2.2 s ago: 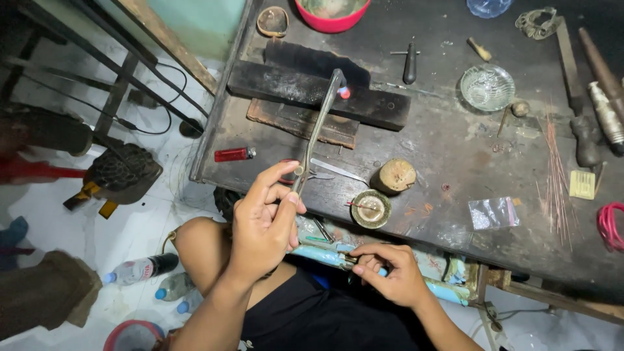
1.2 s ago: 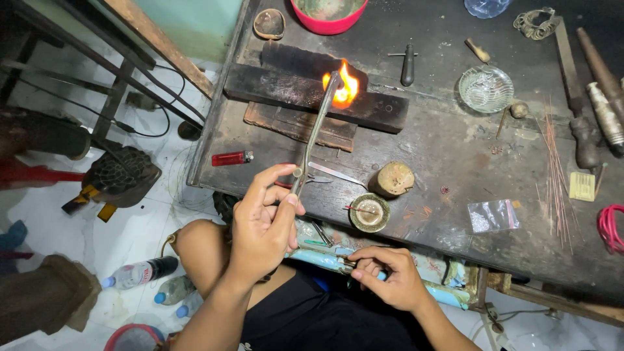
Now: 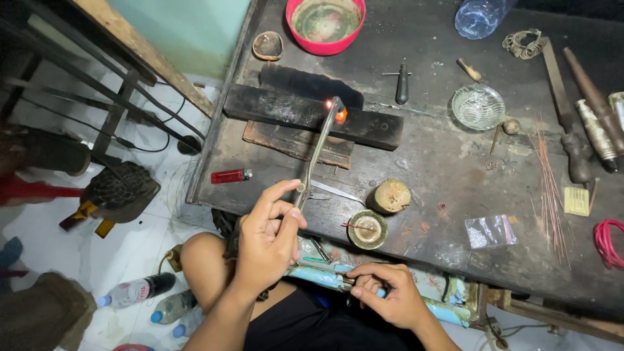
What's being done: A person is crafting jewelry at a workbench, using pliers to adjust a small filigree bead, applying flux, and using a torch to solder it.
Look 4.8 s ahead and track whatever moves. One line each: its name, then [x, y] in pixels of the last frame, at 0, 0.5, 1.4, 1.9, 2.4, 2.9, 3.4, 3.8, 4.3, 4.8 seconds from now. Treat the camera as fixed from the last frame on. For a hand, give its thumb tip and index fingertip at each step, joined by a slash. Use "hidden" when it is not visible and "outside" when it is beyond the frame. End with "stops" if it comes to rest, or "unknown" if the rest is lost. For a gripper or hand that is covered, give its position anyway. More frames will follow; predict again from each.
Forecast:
metal gas soldering torch: [315, 158] [311, 160] [319, 157] [314, 155] [284, 142] outside [201, 103] hidden hidden hidden
light blue workbench drawer: [373, 280] [373, 280] [373, 280] [373, 280] [373, 280] [373, 280] [373, 280] [373, 280] [373, 280] [358, 286]
left hand: [294, 211]/[300, 184] [292, 211]/[298, 183] [299, 207]/[305, 181] [297, 206]/[301, 178] [266, 210]/[269, 179] [5, 192]/outside [189, 122]/[201, 121] [218, 141]/[217, 143] [163, 219]/[156, 209] [348, 301]/[350, 272]
right hand: [351, 289]/[348, 278] [351, 288]/[348, 277] [351, 288]/[348, 277] [352, 288]/[349, 278] [353, 294]/[351, 285] [340, 304]/[345, 297] [329, 297]/[336, 289] [339, 292]/[345, 287] [380, 313]/[389, 292] [380, 304]/[390, 295]

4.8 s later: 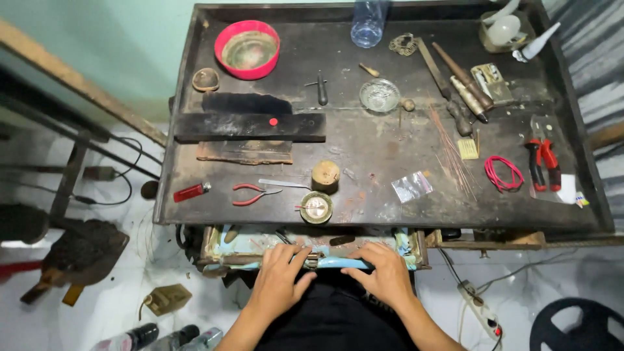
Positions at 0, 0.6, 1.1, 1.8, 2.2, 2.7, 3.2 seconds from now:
light blue workbench drawer: [312, 250] [314, 278] [311, 270] stops
left hand: [314, 274]/[310, 248] [301, 349]/[305, 325] [288, 208]/[283, 223] [281, 203]/[280, 217] [267, 189]/[267, 183] [273, 191]/[271, 183] [272, 197]/[268, 185]
right hand: [341, 269]/[349, 261] [338, 338]/[358, 329] [326, 220]/[331, 233] [331, 216]/[335, 228] [340, 211]/[342, 221] [338, 213]/[341, 223] [340, 208]/[342, 221]

